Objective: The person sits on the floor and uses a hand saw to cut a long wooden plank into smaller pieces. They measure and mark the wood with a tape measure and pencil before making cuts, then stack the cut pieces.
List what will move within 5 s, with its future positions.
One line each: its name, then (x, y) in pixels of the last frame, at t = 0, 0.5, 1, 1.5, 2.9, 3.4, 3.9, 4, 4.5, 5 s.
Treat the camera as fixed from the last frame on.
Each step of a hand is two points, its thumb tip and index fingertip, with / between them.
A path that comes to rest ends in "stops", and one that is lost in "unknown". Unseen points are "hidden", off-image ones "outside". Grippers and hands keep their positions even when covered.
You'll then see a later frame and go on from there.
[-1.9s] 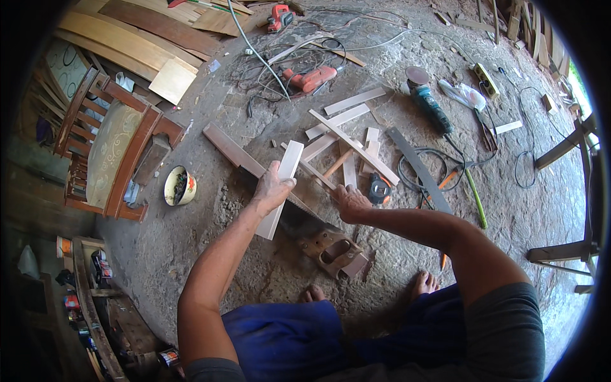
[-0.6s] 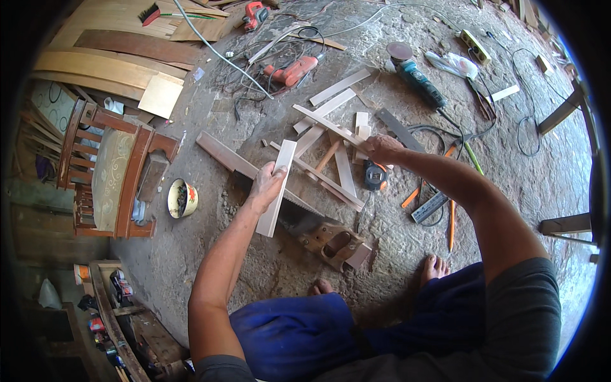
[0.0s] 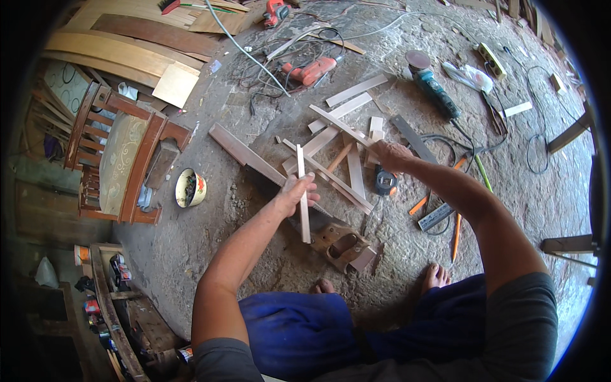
pale wooden frame with dowel: (339, 159) (334, 160) (305, 160) (303, 152) (343, 150) stops
pale wooden slat: (303, 194) (314, 196) (299, 173) (291, 154) (321, 163) (301, 171) (301, 181) stops
pale wooden slat: (305, 194) (316, 196) (303, 172) (301, 156) (329, 163) (348, 149) (341, 154) (342, 154) stops
left hand: (313, 173)/(308, 178) (316, 173)/(321, 178) (294, 150)/(308, 148) (290, 137)/(304, 134) (335, 148)/(331, 144) (315, 160)/(306, 156) (310, 167)/(301, 148) (322, 176)/(315, 156) (320, 179)/(320, 165) (319, 178)/(321, 164)
right hand: (379, 159)/(379, 149) (371, 168)/(371, 156) (332, 211)/(327, 198) (331, 203)/(328, 184) (334, 161)/(329, 162) (347, 145)/(345, 150) (343, 150)/(339, 159) (344, 150)/(341, 160) (380, 122)/(373, 118) (379, 129)/(367, 117)

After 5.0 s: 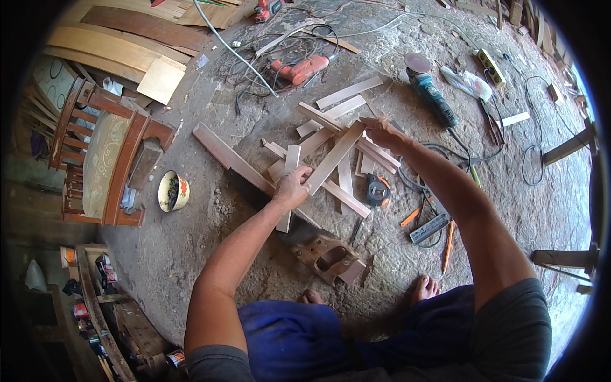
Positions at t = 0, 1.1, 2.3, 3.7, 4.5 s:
orange and black tape measure: (378, 190) (376, 200) (325, 239) (291, 242) (317, 220)
left hand: (307, 185)/(309, 170) (309, 189)/(305, 186) (312, 190)/(336, 203) (305, 211)/(319, 208) (326, 195)/(325, 191)
right hand: (372, 135)/(360, 121) (393, 204)/(372, 187) (350, 180)/(346, 172) (339, 147)/(324, 139) (342, 168)/(340, 169)

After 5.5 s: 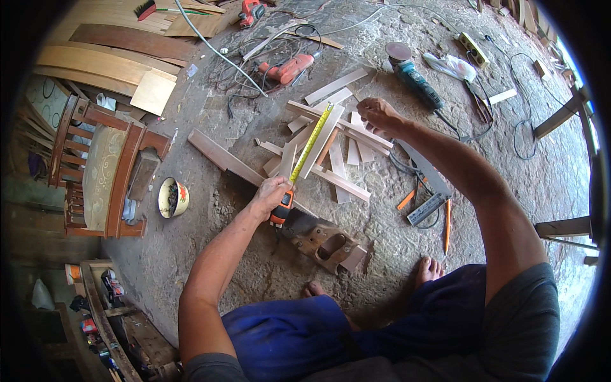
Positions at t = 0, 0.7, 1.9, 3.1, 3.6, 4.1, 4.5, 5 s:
pale wooden slat: (320, 141) (320, 141) (323, 129) (319, 140) stops
orange and black tape measure: (282, 207) (285, 203) (298, 192) (295, 213) (296, 217) (294, 223) stops
left hand: (291, 184)/(292, 190) (295, 180)/(296, 186) (307, 169)/(308, 174) (304, 192)/(304, 196) (305, 195)/(305, 199) (302, 203)/(303, 207) (298, 207)/(300, 210) (299, 207)/(300, 211)
right hand: (359, 111)/(358, 114) (355, 121)/(356, 129) (317, 137)/(319, 148) (329, 140)/(332, 148) (328, 146)/(336, 154) (326, 153)/(334, 160) (335, 148)/(341, 155) (373, 140)/(377, 146)

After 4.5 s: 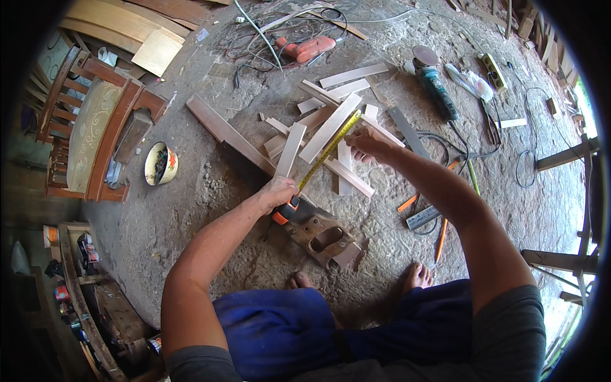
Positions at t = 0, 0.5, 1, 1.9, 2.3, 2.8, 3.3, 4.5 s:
orange pencil: (442, 238) (442, 238) (442, 238) (443, 235) (450, 230) (465, 199) (405, 119) (341, 125)
right hand: (344, 137)/(349, 146) (384, 137)/(387, 143) (406, 162)/(406, 161) (444, 244)/(445, 241) (445, 229)/(450, 226) (466, 197)/(464, 189) (392, 133)/(388, 128) (338, 124)/(327, 118)

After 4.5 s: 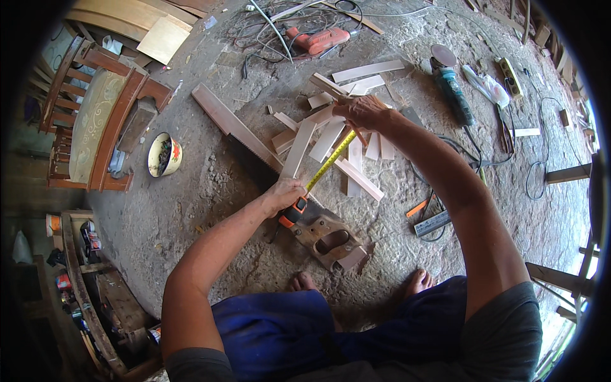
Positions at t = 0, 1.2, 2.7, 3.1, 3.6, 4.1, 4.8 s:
orange and black tape measure: (292, 212) (292, 215) (294, 212) (294, 212) (294, 212) (295, 211) (327, 204)
orange pencil: (353, 124) (361, 99) (364, 102) (364, 102) (365, 103) (383, 88) (427, 92)
left hand: (304, 192)/(303, 199) (303, 195)/(303, 200) (305, 192)/(305, 197) (304, 192)/(305, 197) (304, 192)/(305, 197) (307, 192)/(308, 198) (345, 183)/(344, 191)
right hand: (349, 121)/(339, 115) (350, 124)/(350, 122) (352, 125)/(354, 124) (352, 124)/(354, 124) (352, 125)/(353, 123) (361, 87)/(364, 101) (413, 104)/(415, 101)

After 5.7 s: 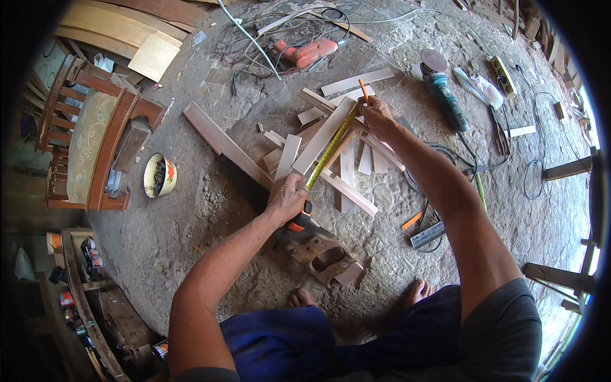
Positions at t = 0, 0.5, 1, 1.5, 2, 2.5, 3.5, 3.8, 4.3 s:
orange and black tape measure: (300, 218) (298, 219) (296, 220) (291, 218) (289, 219) (287, 220) (289, 218) stops
orange pencil: (366, 96) (360, 98) (362, 100) (369, 89) (353, 97) (344, 104) (346, 107) stops
left hand: (304, 188)/(300, 180) (302, 190)/(301, 179) (299, 191)/(301, 180) (296, 192)/(298, 182) (294, 191)/(297, 181) (294, 192)/(297, 182) (295, 197)/(295, 195) (296, 192)/(298, 182) (297, 193)/(298, 183)
right hand: (357, 107)/(355, 103) (358, 112)/(353, 103) (361, 114)/(355, 108) (362, 103)/(364, 102) (333, 91)/(335, 114) (331, 130)/(332, 128) stops

